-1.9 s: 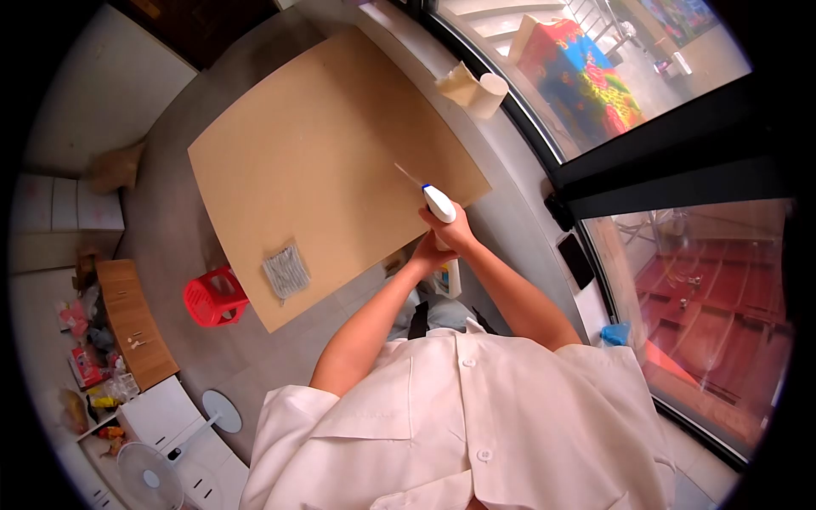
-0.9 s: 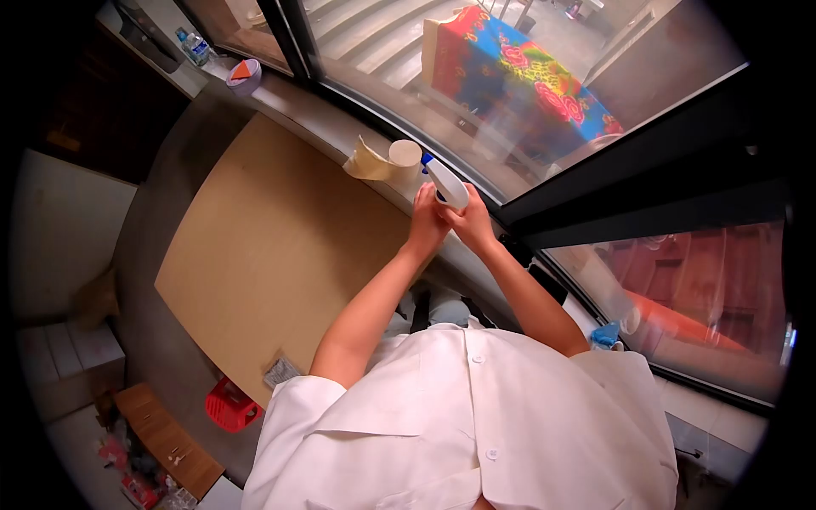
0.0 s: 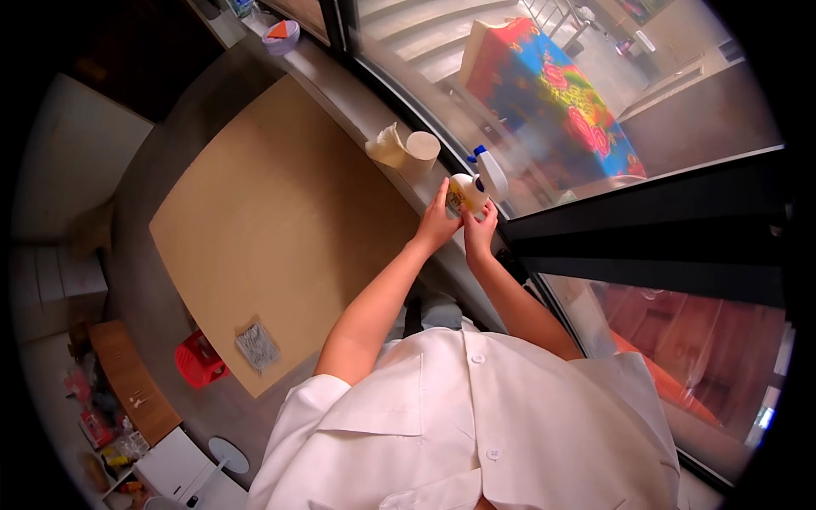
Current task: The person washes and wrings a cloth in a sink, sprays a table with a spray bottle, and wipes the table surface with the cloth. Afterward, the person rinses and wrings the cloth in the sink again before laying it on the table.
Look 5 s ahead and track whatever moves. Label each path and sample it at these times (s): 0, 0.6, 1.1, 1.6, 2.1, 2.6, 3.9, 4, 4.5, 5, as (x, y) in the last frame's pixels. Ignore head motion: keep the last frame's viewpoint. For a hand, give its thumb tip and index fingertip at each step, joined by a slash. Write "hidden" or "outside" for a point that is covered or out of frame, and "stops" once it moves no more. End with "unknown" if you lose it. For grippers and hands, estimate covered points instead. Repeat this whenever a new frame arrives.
gray striped cloth: (256, 346) (256, 346) (259, 341) (289, 331) (358, 287) (379, 264) (287, 313) (310, 298) (411, 236) (331, 213)
left hand: (467, 214)/(445, 178) (264, 321)/(259, 318) (269, 339)/(249, 332) (295, 328)/(278, 316) (354, 285)/(351, 283) (362, 272)/(359, 273) (287, 339)/(279, 323) (309, 327)/(303, 307) (408, 257)/(405, 239) (341, 243)/(324, 218)
right hand: (466, 204)/(490, 202) (289, 294)/(291, 290) (295, 327)/(298, 326) (313, 321)/(316, 320) (371, 282)/(371, 283) (367, 269)/(378, 248) (278, 328)/(271, 311) (303, 313)/(300, 296) (403, 247)/(406, 224) (327, 227)/(325, 203)

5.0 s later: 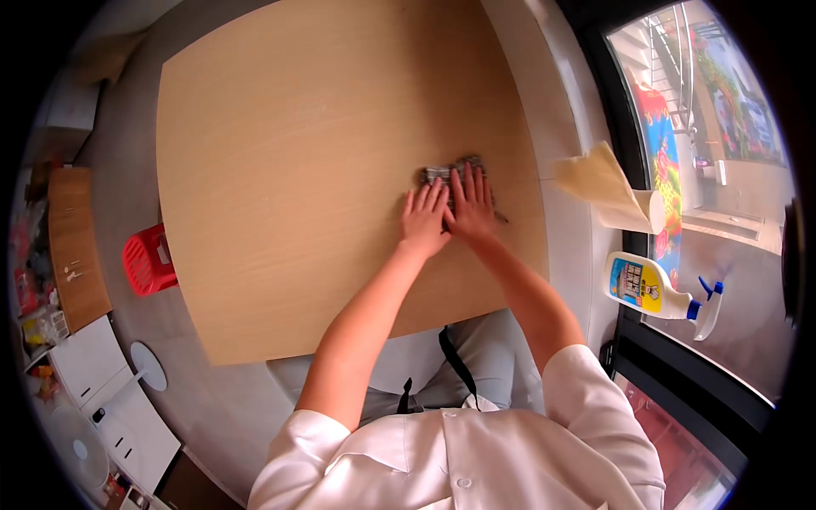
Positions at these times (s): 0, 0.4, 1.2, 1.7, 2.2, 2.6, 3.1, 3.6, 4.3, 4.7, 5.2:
gray striped cloth: (455, 186) (335, 247) (205, 306) (304, 243) (495, 220) (499, 163) (302, 199) (209, 274) (239, 328) (239, 317) (210, 271)
left hand: (447, 235)/(445, 189) (343, 294)/(321, 253) (214, 314)/(195, 310) (318, 255)/(290, 231) (514, 234)/(497, 201) (514, 177)/(494, 147) (322, 215)/(287, 200) (220, 290)/(197, 274) (240, 352)/(243, 332) (233, 331)/(242, 314) (197, 284)/(211, 270)
right hand: (443, 203)/(457, 170) (324, 267)/(327, 231) (201, 329)/(188, 305) (295, 257)/(297, 227) (473, 224)/(486, 196) (492, 170)/(503, 145) (299, 218)/(292, 190) unknown

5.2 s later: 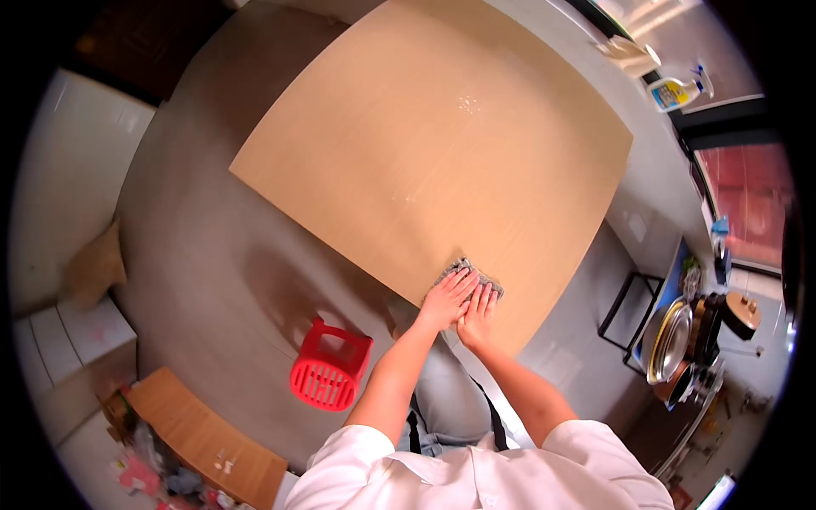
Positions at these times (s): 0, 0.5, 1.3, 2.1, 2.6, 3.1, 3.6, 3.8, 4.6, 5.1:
gray striped cloth: (469, 286) (406, 212) (322, 168) (318, 187) (501, 311) (480, 286) (306, 140) (284, 125) (510, 287) (523, 248)
left hand: (468, 306)/(476, 281) (402, 228)/(409, 201) (315, 181)/(327, 157) (314, 206)/(323, 178) (490, 326)/(507, 306) (464, 299)/(484, 279) (298, 156)/(308, 130) (276, 143)/(287, 117) (498, 300)/(517, 278) (515, 254)/(528, 238)
right hand: (463, 306)/(480, 287) (399, 233)/(417, 212) (313, 188)/(332, 167) (311, 209)/(327, 186) (484, 334)/(506, 317) (462, 304)/(488, 288) (299, 153)/(321, 134) (278, 139)/(297, 120) (501, 303)/(519, 289) (516, 253)/(537, 249)

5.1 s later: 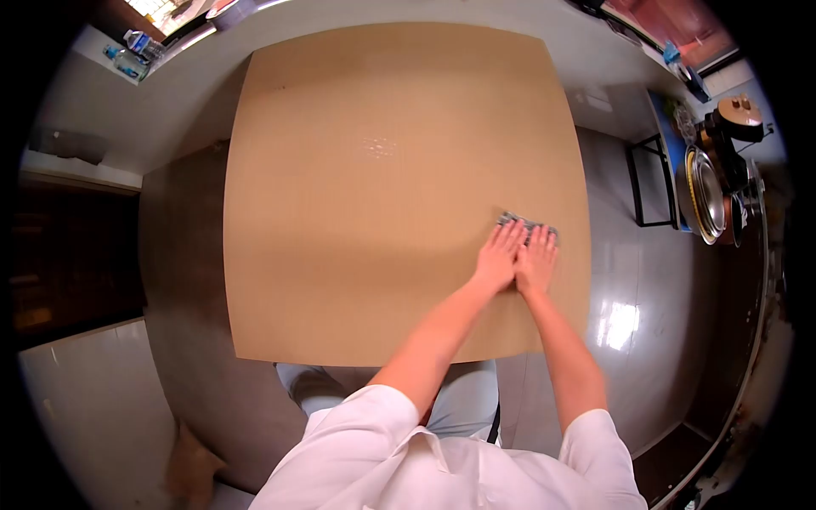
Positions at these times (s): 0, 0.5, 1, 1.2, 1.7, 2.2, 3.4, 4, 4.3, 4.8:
gray striped cloth: (525, 240) (275, 234) (239, 252) (286, 297) (356, 331) (359, 328) (342, 346) (354, 332) (357, 329) (376, 315)
left hand: (522, 253)/(523, 228) (282, 254)/(269, 229) (245, 272)/(233, 250) (294, 317)/(281, 292) (345, 343)/(328, 321) (342, 339)/(338, 338) (327, 324)/(334, 313) (346, 357)/(345, 329) (357, 351)/(346, 322) (367, 336)/(367, 306)
right hand: (522, 248)/(538, 229) (275, 246)/(279, 218) (239, 265)/(242, 239) (288, 313)/(291, 284) (392, 358)/(395, 336) (374, 359)/(392, 337) (378, 339)/(378, 326) (356, 360)/(355, 334) (358, 353)/(361, 325) (366, 336)/(388, 307)

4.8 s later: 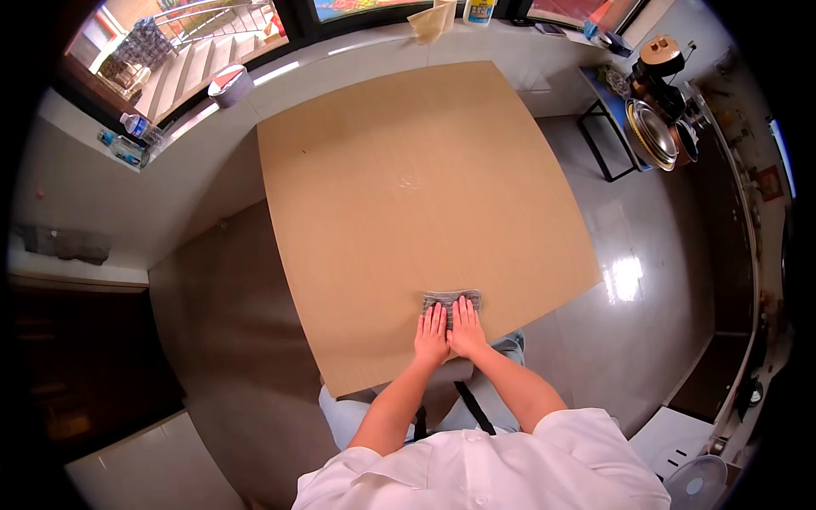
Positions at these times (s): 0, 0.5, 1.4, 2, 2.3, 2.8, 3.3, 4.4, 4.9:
gray striped cloth: (451, 314) (381, 320) (537, 211) (473, 185) (349, 220) (302, 239) (512, 186) (326, 225) (344, 325)
left hand: (449, 332)/(442, 309) (381, 342)/(364, 320) (540, 224)/(532, 206) (474, 201)/(462, 184) (352, 240)/(338, 224) (309, 258)/(293, 244) (513, 198)/(504, 178) (330, 245)/(315, 227) (338, 352)/(331, 325)
right hand: (448, 333)/(458, 303) (374, 336)/(372, 308) (540, 226)/(539, 206) (472, 199)/(469, 176) (351, 233)/(342, 211) unknown

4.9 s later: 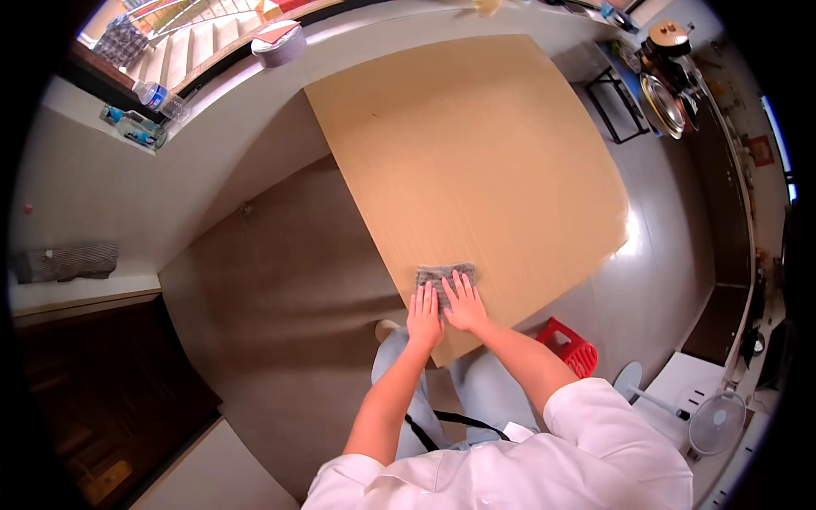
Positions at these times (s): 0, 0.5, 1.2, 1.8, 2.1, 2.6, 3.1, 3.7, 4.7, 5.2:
gray striped cloth: (446, 288) (450, 294) (449, 289) (456, 267) (472, 232) (454, 99) (401, 74) (453, 264) (399, 89) (412, 157)
left hand: (441, 317)/(432, 290) (437, 332)/(432, 305) (396, 305)/(402, 284) (464, 282)/(457, 255) unknown
right hand: (445, 310)/(445, 279) (486, 334)/(489, 313) (444, 324)/(453, 308) (451, 300)/(467, 284) (450, 248)/(471, 241) (433, 110)/(451, 104) (395, 90)/(407, 79) (423, 288)/(441, 283) (388, 104)/(403, 95) (396, 173)/(413, 171)

